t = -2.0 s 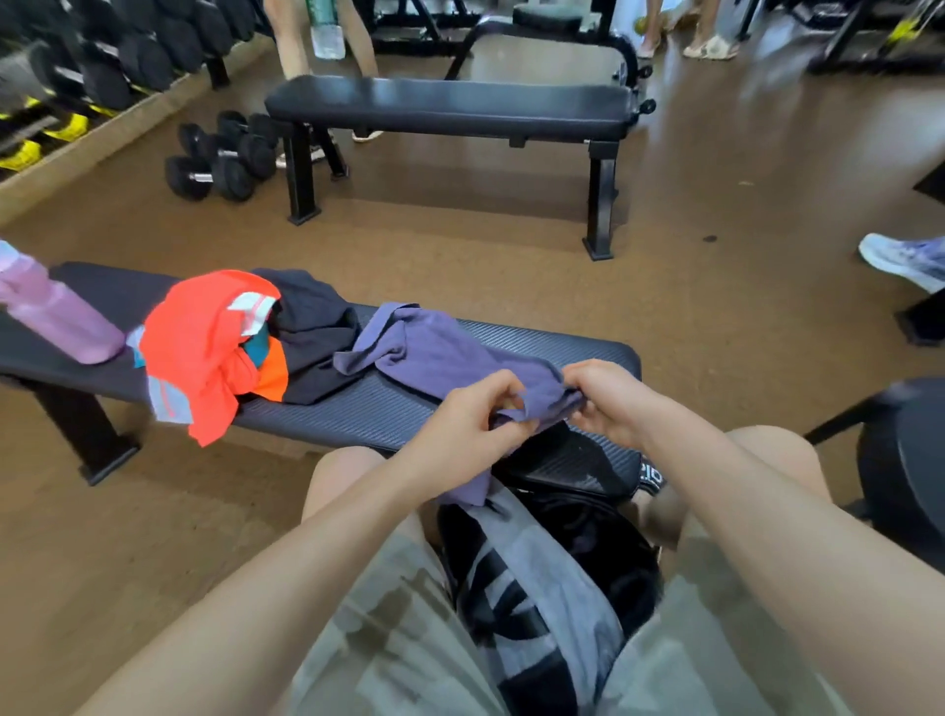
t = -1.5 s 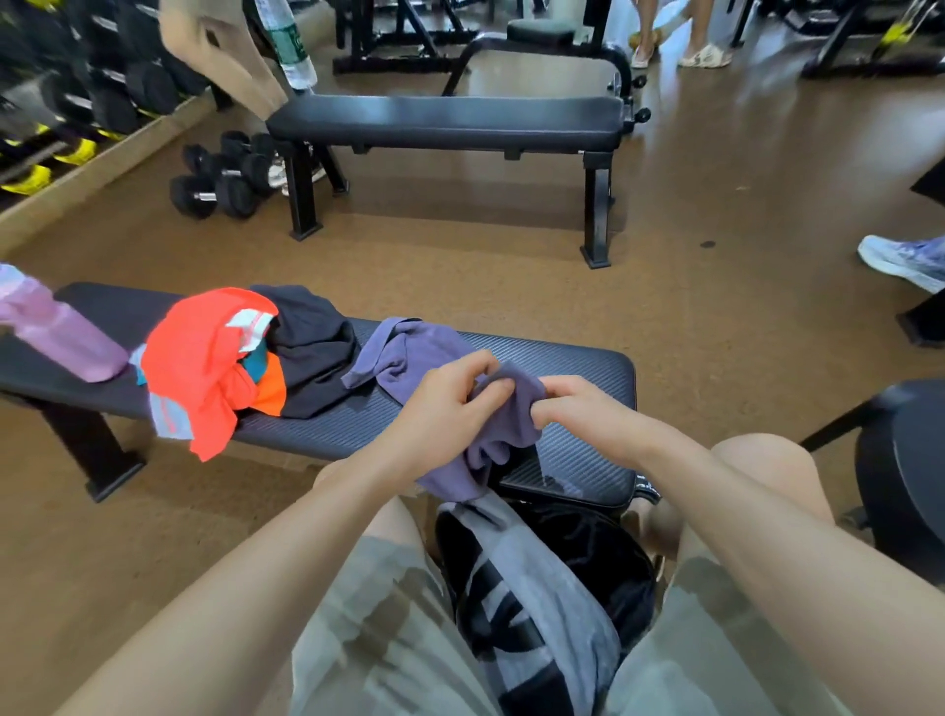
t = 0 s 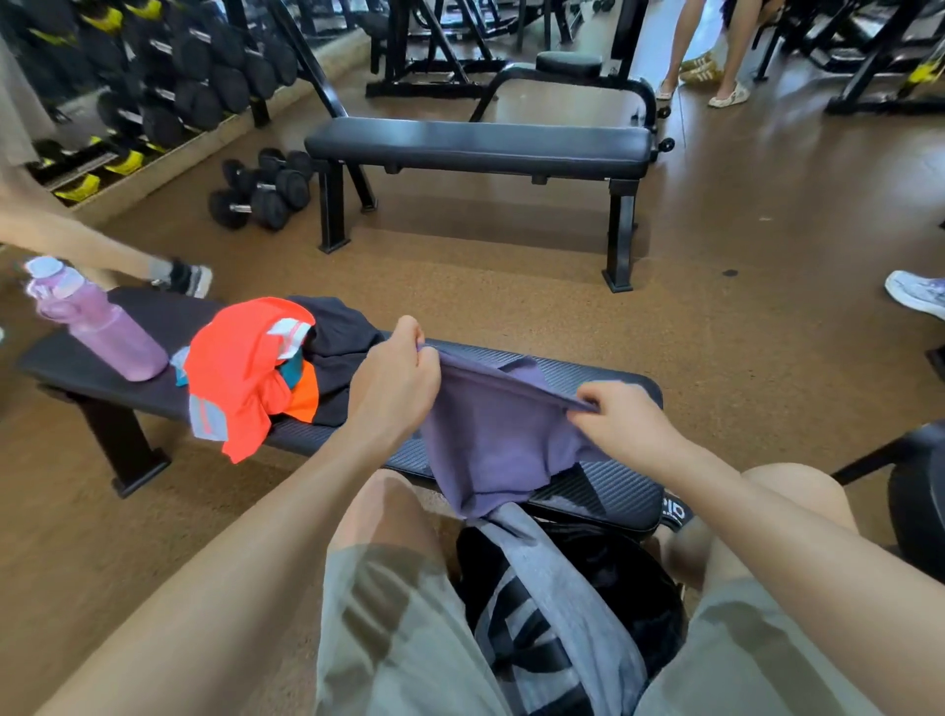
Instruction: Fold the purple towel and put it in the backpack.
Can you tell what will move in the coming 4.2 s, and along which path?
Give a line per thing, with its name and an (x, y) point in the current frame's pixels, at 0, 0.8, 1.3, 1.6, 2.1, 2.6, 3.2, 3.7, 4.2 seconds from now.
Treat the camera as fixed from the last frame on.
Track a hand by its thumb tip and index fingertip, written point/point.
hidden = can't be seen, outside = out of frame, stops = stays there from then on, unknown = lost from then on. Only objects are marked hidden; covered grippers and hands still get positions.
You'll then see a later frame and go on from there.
purple towel: (499, 428) (496, 414) (535, 441) (533, 431) (554, 446) (551, 399) (525, 392) (518, 415) (546, 413)
left hand: (417, 351)/(413, 354) (439, 345)/(442, 347) (515, 386)/(497, 402) (498, 371)/(502, 366) (564, 400)/(525, 388) (532, 393)/(516, 396) (466, 370)/(449, 394) (459, 392)/(454, 406) (421, 463)/(423, 464)
right hand: (579, 412)/(597, 424) (577, 377)/(581, 376) (543, 352)/(533, 352) (553, 359)/(542, 350) (555, 355)/(528, 346) (555, 312)/(549, 285) (624, 322)/(619, 300) (569, 382)/(562, 375) (650, 325)/(639, 308)

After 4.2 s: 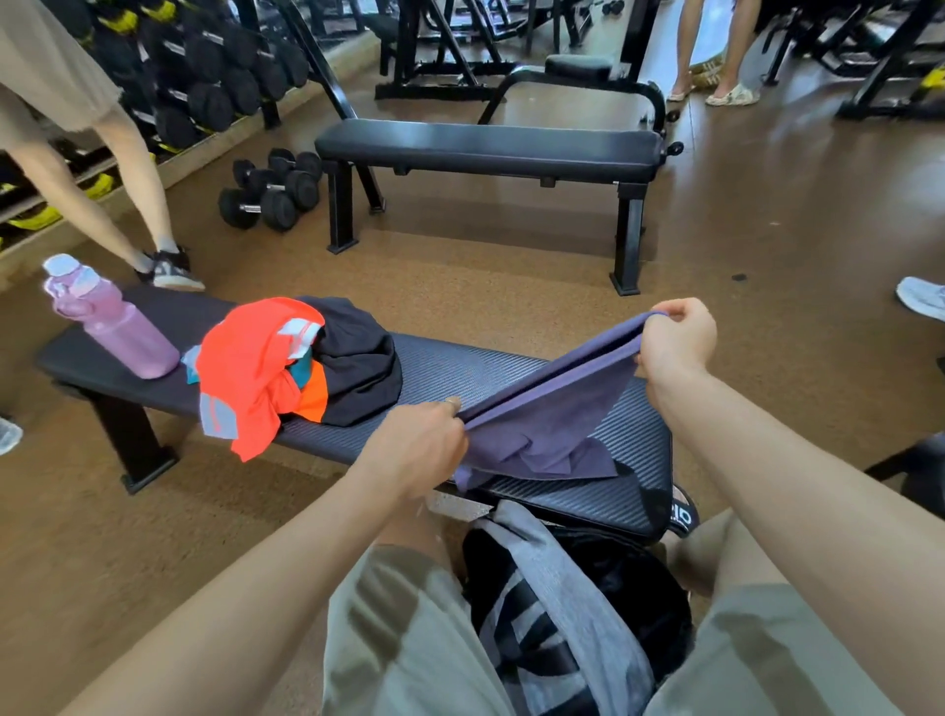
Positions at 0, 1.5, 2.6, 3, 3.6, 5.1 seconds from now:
purple towel: (555, 416) (519, 435) (526, 429) (529, 431) (536, 420) (531, 411)
left hand: (429, 465)/(432, 465) (479, 383)/(468, 379) (503, 360)/(488, 358) (502, 370)/(488, 359) (483, 417)/(475, 420) (424, 377)/(426, 371)
right hand: (660, 330)/(649, 312) (526, 368)/(552, 393) (513, 355)/(511, 357) (518, 350)/(513, 349) (547, 321)/(530, 324) (664, 333)/(652, 332)

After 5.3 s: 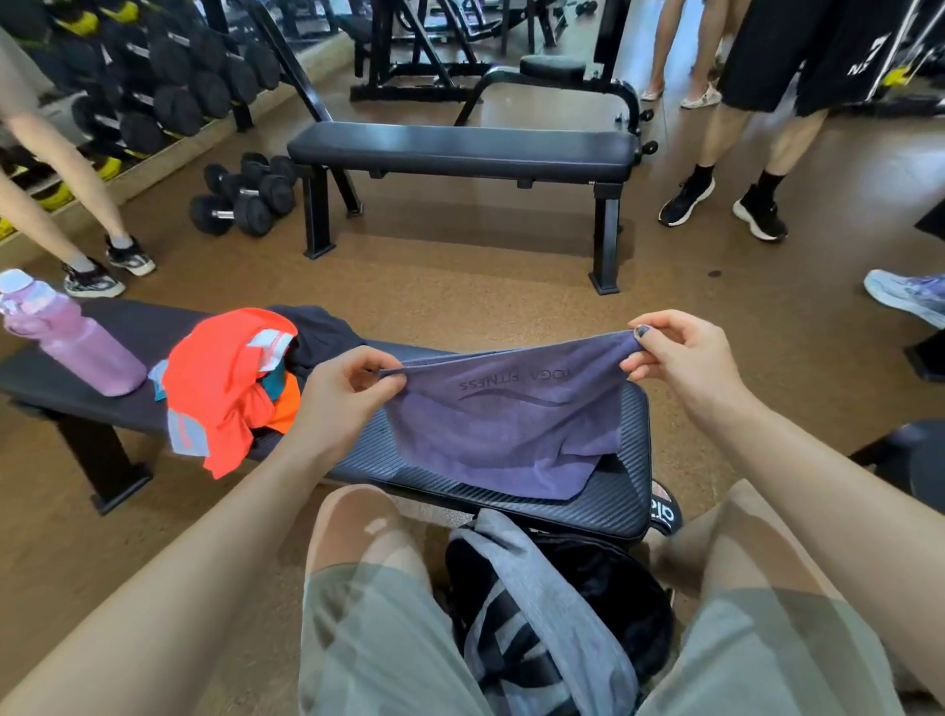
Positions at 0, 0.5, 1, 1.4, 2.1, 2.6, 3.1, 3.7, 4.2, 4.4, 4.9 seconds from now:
purple towel: (509, 418) (513, 418) (507, 420) (508, 420) (507, 421) (510, 211) (516, 363) (508, 337) (522, 319) (530, 422) (525, 430)
left hand: (398, 380)/(403, 375) (407, 386)/(401, 376) (387, 385)/(394, 374) (387, 384)/(396, 383) (385, 364)/(395, 364) (367, 204)/(379, 201) (390, 312)/(398, 315) (368, 273)/(384, 275) (394, 345)/(407, 344) (397, 456)/(409, 457) (445, 401)/(434, 386)
right hand: (641, 334)/(629, 332) (647, 333)/(633, 331) (643, 342)/(629, 338) (631, 347)/(626, 342) (624, 352)/(604, 348) (657, 197)/(639, 194) (654, 312)/(638, 314) (650, 267)/(632, 266) (642, 347)/(633, 347) (609, 502)/(608, 504) (601, 419)/(601, 420)

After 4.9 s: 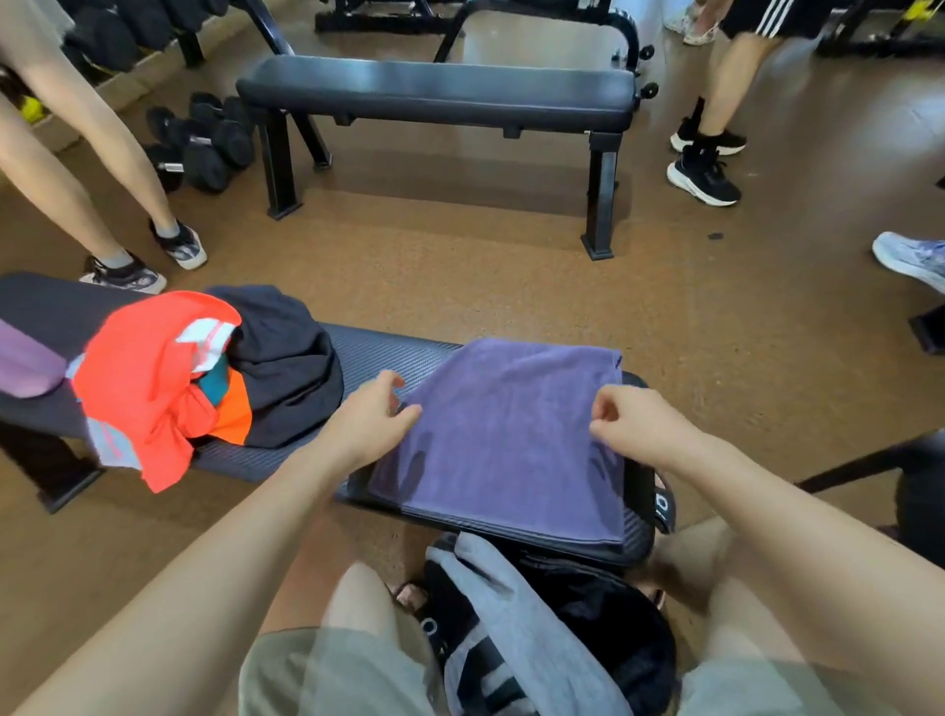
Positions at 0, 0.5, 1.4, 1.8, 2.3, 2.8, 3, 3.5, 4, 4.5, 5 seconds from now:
purple towel: (511, 438) (512, 448) (511, 458) (510, 459) (513, 454) (518, 450) (517, 451) (514, 446) (505, 441) (507, 446) (512, 436)
left hand: (418, 405)/(405, 386) (446, 373)/(434, 381) (441, 391)/(429, 379) (449, 372)/(446, 361) (451, 385)/(469, 382) (465, 381)/(445, 367) (471, 394)/(451, 369) (469, 367)/(458, 367) (439, 336)/(422, 350) (456, 351)/(435, 343) (403, 337)/(407, 330)
right hand: (600, 426)/(599, 427) (530, 399)/(526, 389) (493, 417)/(467, 387) (492, 417)/(463, 384) (450, 401)/(469, 416) (481, 399)/(484, 393) (481, 402)/(489, 392) (483, 398)/(493, 385) (467, 402)/(478, 393) (450, 410)/(460, 402) (435, 422)/(441, 406)

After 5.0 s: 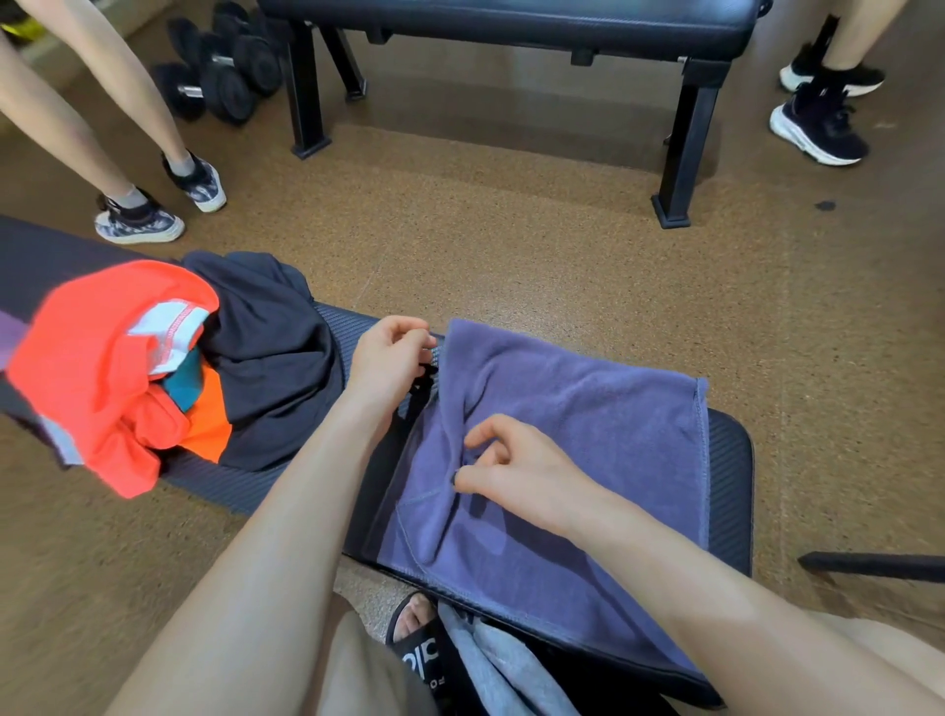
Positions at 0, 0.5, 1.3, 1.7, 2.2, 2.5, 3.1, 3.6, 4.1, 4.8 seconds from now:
purple towel: (555, 493) (554, 482) (548, 516) (552, 515) (556, 511) (546, 501) (551, 478) (557, 479) (558, 486) (581, 508)
left hand: (421, 339)/(428, 331) (434, 469)/(416, 452) (357, 567)/(356, 553) (347, 591)/(369, 579) (333, 557)/(351, 555) (351, 593)/(368, 560) (578, 630)/(552, 538) (586, 634)/(551, 540) outside/(686, 693) outside
right hand: (453, 476)/(463, 446) (466, 551)/(446, 489) (665, 714)/(678, 672) (674, 697)/(683, 667) (690, 671)/(694, 670) (695, 642)/(715, 639) (718, 407)/(680, 391) (752, 399)/(744, 395) (720, 396)/(709, 378) (775, 425)/(740, 415)

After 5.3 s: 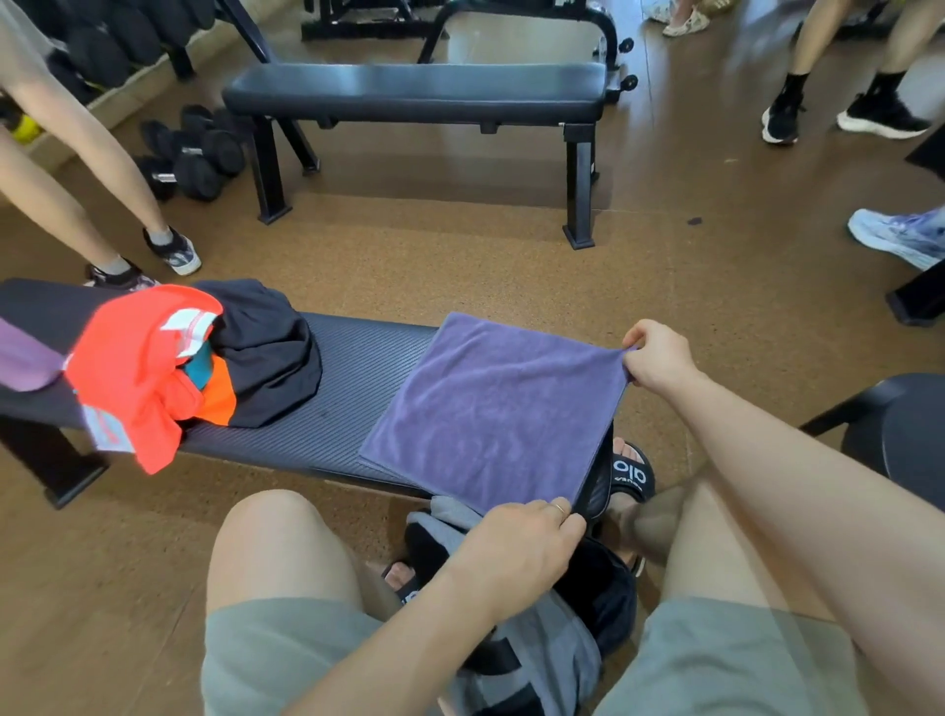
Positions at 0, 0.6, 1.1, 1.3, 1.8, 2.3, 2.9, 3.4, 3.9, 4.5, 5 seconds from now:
purple towel: (499, 413) (457, 403) (451, 403) (449, 402) (445, 403) (444, 403) (446, 389) (449, 390) (454, 405) stops
left hand: (536, 565)/(548, 554) (380, 456)/(388, 451) (364, 447)/(365, 445) (362, 445)/(358, 444) (354, 436)/(353, 438) (352, 435)/(349, 434) (371, 424)/(360, 425) (370, 446)/(357, 435) (410, 463)/(413, 466) (400, 490)/(402, 485) (413, 426)/(387, 452)
right hand: (645, 362)/(627, 352) (466, 311)/(474, 293) (467, 308)/(464, 311) (468, 305)/(469, 309) (462, 306)/(465, 309) (460, 307)/(467, 307) (426, 494)/(430, 452) (448, 488)/(448, 468) (476, 516)/(455, 460) (498, 480)/(495, 481) (501, 421)/(520, 449)

